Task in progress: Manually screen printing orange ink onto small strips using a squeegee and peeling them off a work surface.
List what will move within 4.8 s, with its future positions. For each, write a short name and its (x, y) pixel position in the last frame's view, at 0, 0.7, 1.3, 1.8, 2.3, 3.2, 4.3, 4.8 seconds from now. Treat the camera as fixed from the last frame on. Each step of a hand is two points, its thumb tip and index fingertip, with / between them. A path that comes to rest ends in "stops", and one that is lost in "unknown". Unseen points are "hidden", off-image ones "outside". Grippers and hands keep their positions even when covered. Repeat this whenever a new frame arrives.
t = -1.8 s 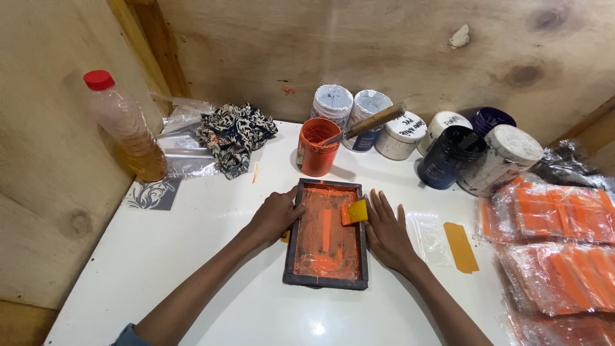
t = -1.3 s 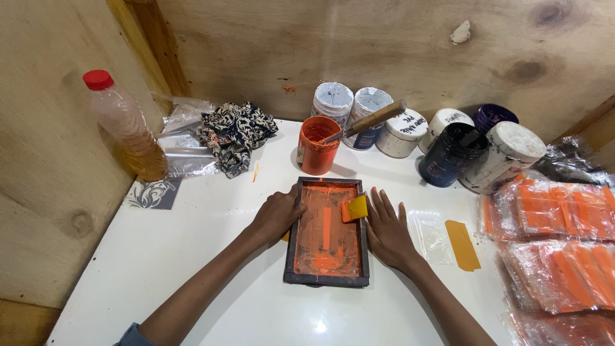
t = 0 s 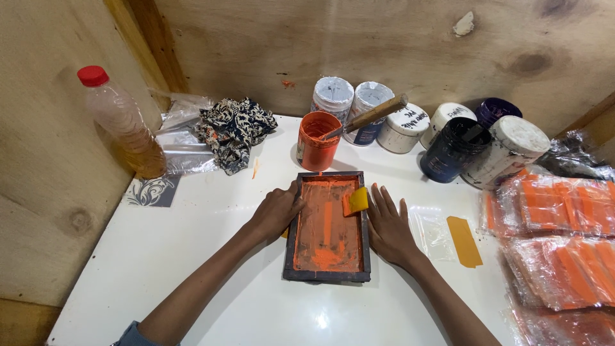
dark wooden screen printing frame with orange ink: (328, 226) (327, 224) (308, 217) (267, 195) (267, 200) (333, 221) (390, 197) (388, 199)
small yellow squeegee: (356, 201) (354, 199) (339, 194) (301, 168) (303, 174) (361, 197) (413, 177) (410, 178)
left hand: (301, 194)/(293, 183) (300, 198)/(293, 185) (293, 193)/(287, 178) (247, 168)/(244, 157) (248, 170)/(244, 155) (302, 190)/(294, 172) (300, 198)/(306, 195) (305, 200)/(308, 196)
right hand: (364, 217)/(361, 193) (363, 216)/(361, 193) (360, 216)/(362, 191) (371, 211)/(368, 186) (375, 211)/(364, 199) (371, 214)/(365, 195) (422, 194)/(414, 188) (420, 196)/(411, 185)

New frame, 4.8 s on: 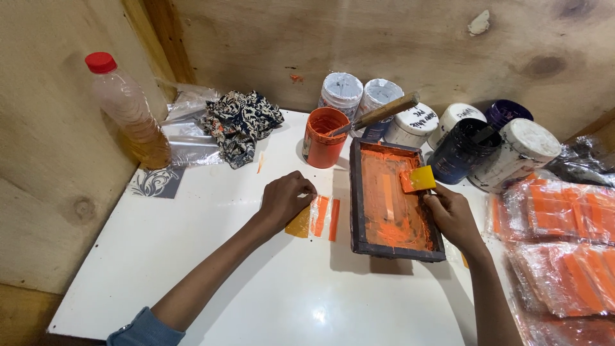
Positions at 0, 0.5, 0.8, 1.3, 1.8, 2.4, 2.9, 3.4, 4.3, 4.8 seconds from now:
dark wooden screen printing frame with orange ink: (394, 199) (393, 199) (381, 207) (366, 215) (354, 215) stops
small yellow squeegee: (418, 179) (418, 179) (404, 186) (390, 193) (380, 195) (378, 198) stops
clear plastic sheet with orange printed stripe: (333, 220) (333, 222) (331, 221) (320, 218) (308, 215) (307, 215) (307, 215) (306, 215) (305, 220) (305, 220)
left hand: (311, 197)/(313, 193) (313, 208)/(312, 192) (312, 207)/(305, 191) (306, 202)/(301, 188) (298, 189)/(302, 178) (302, 193)/(307, 182) (299, 191)/(304, 181) (293, 186)/(297, 177) (309, 195)/(317, 178) (326, 193)/(330, 169)
right hand: (427, 197)/(418, 185) (427, 197)/(420, 183) (416, 203)/(411, 185) (400, 211)/(395, 194) (387, 213)/(387, 194) (385, 216)/(387, 197) (384, 218)/(387, 199) (383, 218)/(387, 198) (389, 203)/(389, 186) (388, 207)/(390, 194)

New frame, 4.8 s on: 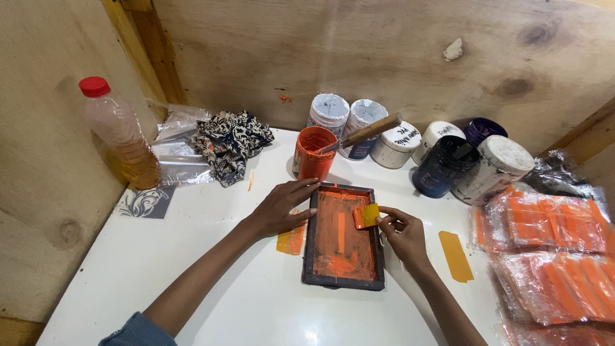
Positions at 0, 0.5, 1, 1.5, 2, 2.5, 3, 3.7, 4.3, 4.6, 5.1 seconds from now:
small yellow squeegee: (366, 216) (353, 201) (339, 200) (350, 194) (347, 191) (344, 195) (340, 204) (341, 231) (342, 258) (352, 228) (350, 197)
right hand: (377, 221)/(379, 209) (366, 201)/(364, 191) (343, 204)/(341, 201) (358, 199)/(355, 193) (353, 194)/(351, 189) (350, 196)/(345, 195) (351, 203)/(342, 204) (355, 227)/(345, 230) (355, 264)/(346, 251) (364, 232)/(358, 228) (359, 202)/(353, 199)

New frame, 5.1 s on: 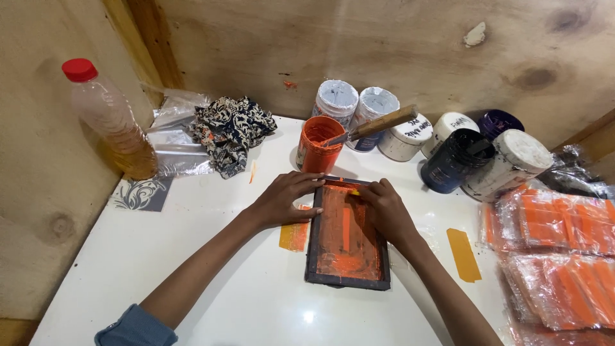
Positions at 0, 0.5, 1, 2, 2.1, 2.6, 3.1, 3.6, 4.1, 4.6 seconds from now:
small yellow squeegee: (355, 192) (356, 214) (346, 235) (347, 187) (345, 188) (343, 212) (342, 238) (361, 236) (369, 205) (369, 207)
left hand: (322, 213)/(324, 184) (322, 214)/(323, 185) (320, 214)/(323, 183) (321, 214)/(324, 183) (321, 213)/(323, 183) (321, 214)/(324, 184) (319, 213)/(323, 182) (318, 196)/(321, 184) (293, 205)/(292, 200) (294, 211)/(293, 207)
right hand: (364, 198)/(358, 194) (366, 220)/(360, 217) (355, 250)/(352, 233) (354, 189)/(349, 189) (354, 191)/(349, 192) (353, 214)/(347, 213) (351, 253)/(347, 234) (368, 237)/(362, 226) (376, 206)/(379, 187) (377, 215)/(387, 188)

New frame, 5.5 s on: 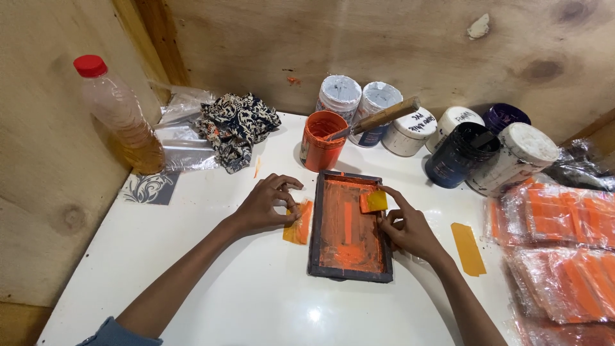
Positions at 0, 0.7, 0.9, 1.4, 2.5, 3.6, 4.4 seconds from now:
dark wooden screen printing frame with orange ink: (350, 226) (351, 226) (351, 225) (353, 225) (398, 218) (364, 237) (368, 234)
small yellow squeegee: (374, 202) (374, 202) (374, 202) (374, 202) (411, 195) (385, 212) (390, 210)
clear plastic sheet with orange printed stripe: (304, 223) (305, 224) (305, 223) (306, 223) (316, 227) stops
right hand: (380, 223)/(380, 188) (382, 222)/(377, 188) (382, 223)/(378, 189) (383, 223)/(377, 189) (424, 218)/(416, 182) (396, 233)/(389, 199) (400, 231)/(393, 198)

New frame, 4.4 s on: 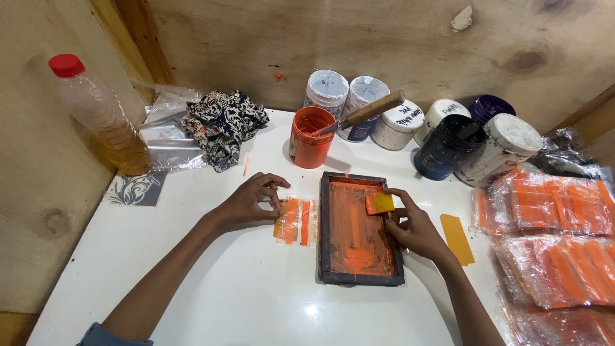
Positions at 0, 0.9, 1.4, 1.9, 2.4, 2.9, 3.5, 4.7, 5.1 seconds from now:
small yellow squeegee: (380, 203) (377, 204) (374, 205) (358, 196) (347, 204) (352, 203) (361, 187) (343, 200) (347, 218)
left hand: (281, 217)/(279, 215) (290, 208)/(286, 196) (330, 226)/(333, 174) stops
right hand: (390, 223)/(383, 191) (388, 216)/(393, 187) (379, 205)/(384, 190) (366, 200)/(369, 192) (357, 205)/(353, 205) (363, 205)/(359, 204) (370, 190)/(366, 183) (355, 199)/(348, 200) (361, 216)/(352, 217)

